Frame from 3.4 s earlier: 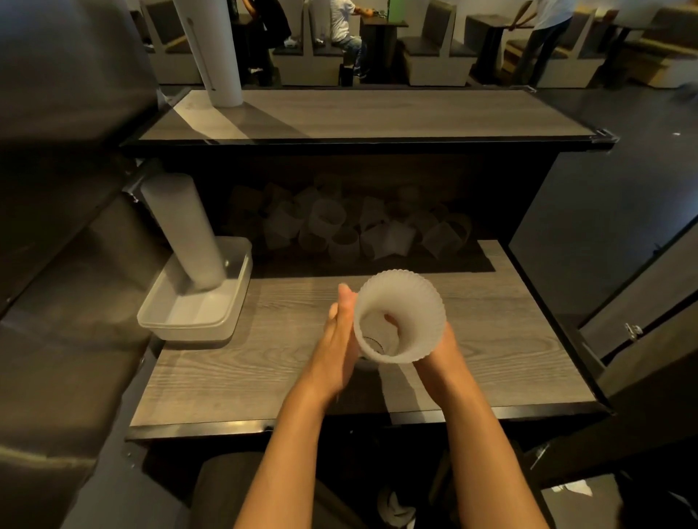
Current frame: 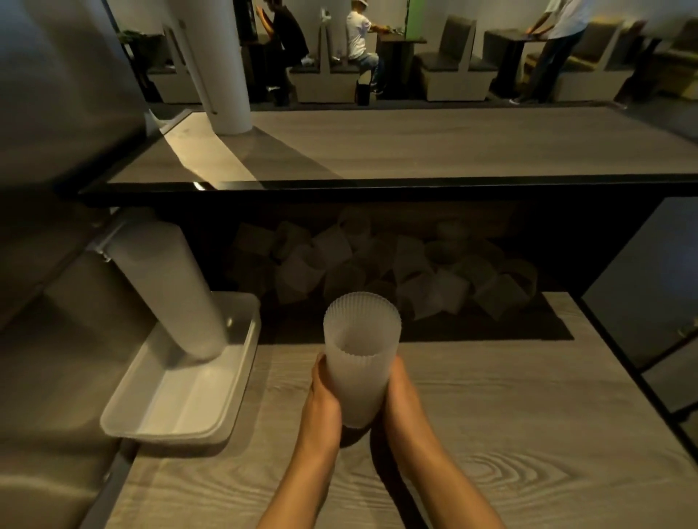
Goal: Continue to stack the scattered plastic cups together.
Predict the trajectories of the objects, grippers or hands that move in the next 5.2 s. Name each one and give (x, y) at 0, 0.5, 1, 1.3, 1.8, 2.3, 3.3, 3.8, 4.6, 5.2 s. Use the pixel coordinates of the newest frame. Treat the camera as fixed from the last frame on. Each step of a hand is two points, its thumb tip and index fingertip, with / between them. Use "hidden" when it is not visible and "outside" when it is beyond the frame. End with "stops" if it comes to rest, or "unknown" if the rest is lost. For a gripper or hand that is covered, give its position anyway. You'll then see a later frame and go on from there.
tall stack of ribbed translucent cups: (361, 360) (383, 361) (515, 294) (520, 285) (492, 284) (486, 282) (487, 324) (461, 334) (472, 333) (454, 351)
left hand: (327, 375)/(325, 353) (347, 363)/(357, 351) (486, 284)/(457, 264) (469, 295)/(463, 287) (458, 285)/(455, 282) (453, 259)/(443, 270) (455, 310)/(486, 303) (435, 312)/(452, 304) (430, 322)/(447, 325) (410, 347)/(435, 359)

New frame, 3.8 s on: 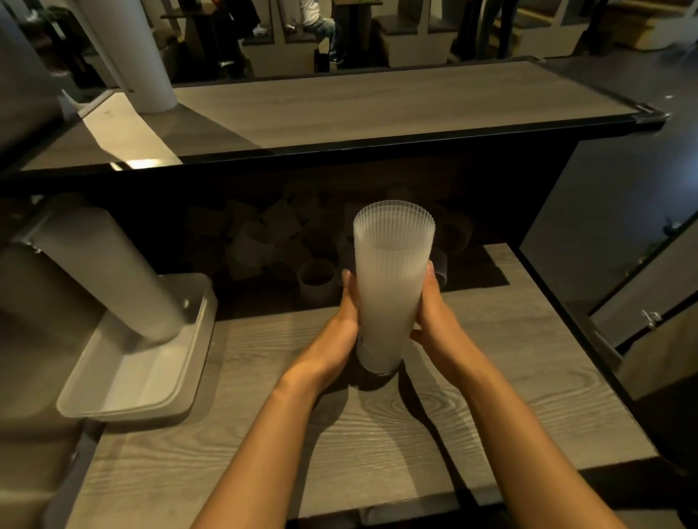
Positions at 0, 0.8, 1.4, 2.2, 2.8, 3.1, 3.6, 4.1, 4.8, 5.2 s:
tall stack of ribbed translucent cups: (389, 286) (398, 284) (387, 302) (389, 285) (383, 289) (355, 310) (371, 259) (370, 277) (355, 297) (351, 302)
left hand: (357, 267)/(380, 260) (354, 276)/(380, 280) (343, 303)/(372, 312) (338, 298)/(349, 294) (326, 296)/(351, 291) (321, 322)/(337, 322) (323, 276)/(348, 273) (322, 285)/(338, 280) (334, 324)/(351, 323) (340, 311)/(354, 317)
right hand: (425, 262)/(406, 265) (438, 278)/(400, 283) (423, 293)/(404, 303) (417, 296)/(401, 294) (400, 301)/(383, 302) (388, 309)/(372, 330) (398, 272)/(376, 276) (392, 287)/(372, 288) (388, 291)/(381, 304) (393, 295)/(382, 309)

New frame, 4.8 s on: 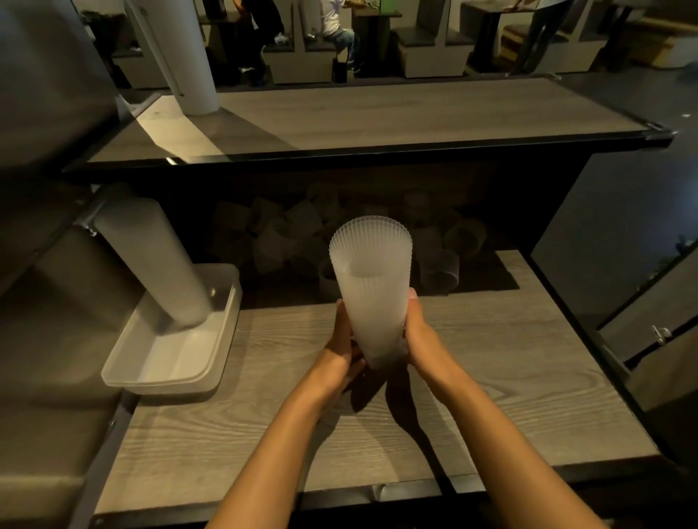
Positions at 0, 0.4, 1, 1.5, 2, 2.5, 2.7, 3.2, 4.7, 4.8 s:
tall stack of ribbed translucent cups: (375, 290) (372, 294) (371, 315) (476, 240) (469, 224) (472, 226) (468, 229) (463, 225) hidden (464, 272)
left hand: (356, 314)/(371, 314) (362, 301)/(374, 308) (343, 327)/(355, 320) (435, 240)/(461, 233) (436, 230)/(453, 232) (444, 218)/(432, 224) (440, 223)/(428, 231) (422, 239)/(428, 221) unknown
right hand: (407, 285)/(398, 299) (412, 288)/(398, 304) (401, 329)/(382, 333) (493, 247)/(467, 241) (492, 223)/(475, 235) (484, 223)/(468, 236) (483, 234)/(475, 231) (481, 229)/(471, 217) unknown

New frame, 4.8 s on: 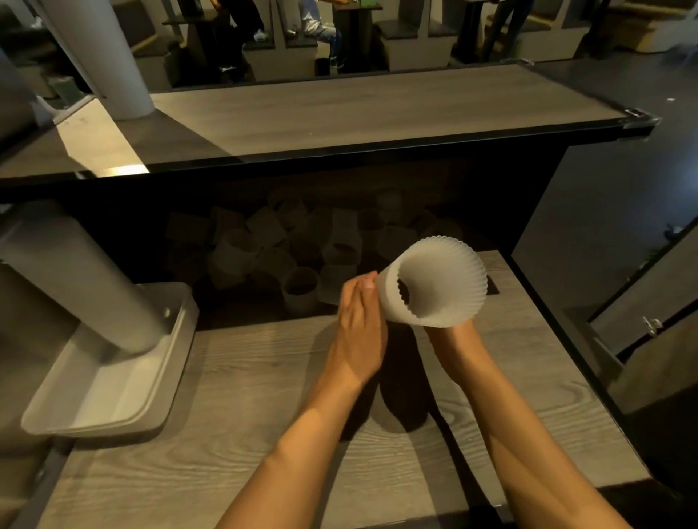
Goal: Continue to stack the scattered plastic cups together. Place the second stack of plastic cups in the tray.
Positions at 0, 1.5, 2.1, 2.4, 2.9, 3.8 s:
tall stack of ribbed translucent cups: (430, 285) (328, 311) (150, 315) (26, 302) (7, 357) outside
left hand: (376, 303)/(373, 284) (284, 338)/(285, 319) (97, 345)/(134, 333) outside/(18, 353) outside/(28, 366) (77, 393)/(87, 382)
right hand: (418, 297)/(415, 287) (337, 320)/(338, 323) (191, 314)/(185, 329) (93, 320)/(82, 330) (76, 315)/(109, 343) (142, 316)/(132, 327)

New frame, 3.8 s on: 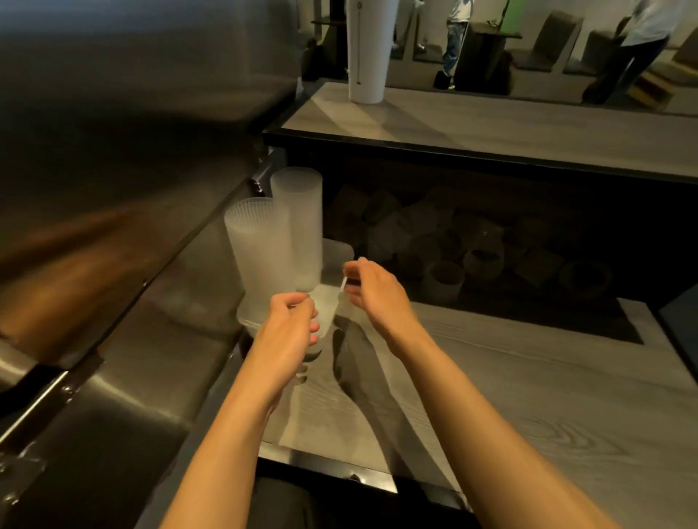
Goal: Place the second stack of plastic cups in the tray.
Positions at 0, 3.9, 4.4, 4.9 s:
left hand: (305, 302)/(307, 297) (397, 187)/(368, 175) unknown
right hand: (356, 259)/(335, 267) (480, 213)/(484, 217) (472, 212)/(474, 214) (465, 223)/(459, 222)

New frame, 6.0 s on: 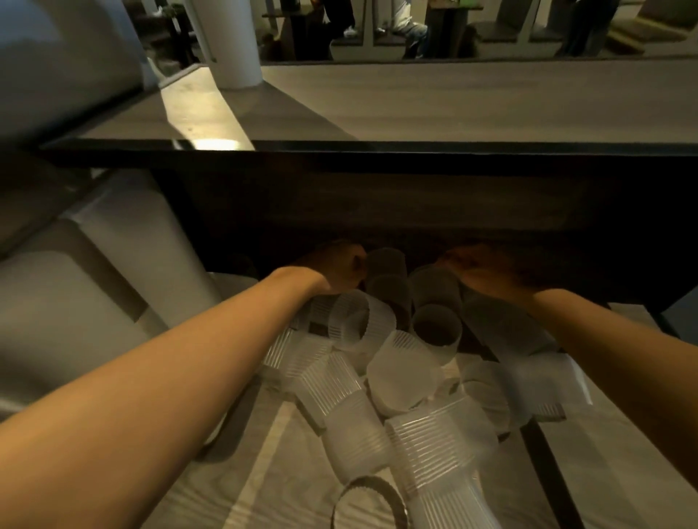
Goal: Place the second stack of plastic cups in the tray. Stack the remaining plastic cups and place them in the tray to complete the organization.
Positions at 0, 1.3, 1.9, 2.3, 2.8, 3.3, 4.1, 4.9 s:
ribbed translucent plastic cup: hidden (308, 277) (307, 268) (301, 255) (345, 258) (406, 416) outside outside
ribbed translucent plastic cup: hidden (341, 261) (349, 268) (345, 252) (388, 258) (479, 398) outside outside
left hand: (368, 264)/(365, 278) (308, 261)/(308, 265) (297, 266)/(305, 257) (287, 243)/(291, 230) (317, 261)/(333, 253) (483, 486)/(440, 390) outside outside
right hand: (443, 260)/(441, 260) (343, 251)/(337, 238) (340, 281)/(342, 249) (343, 244)/(349, 225) (391, 243)/(405, 239) (452, 409)/(499, 343) outside outside

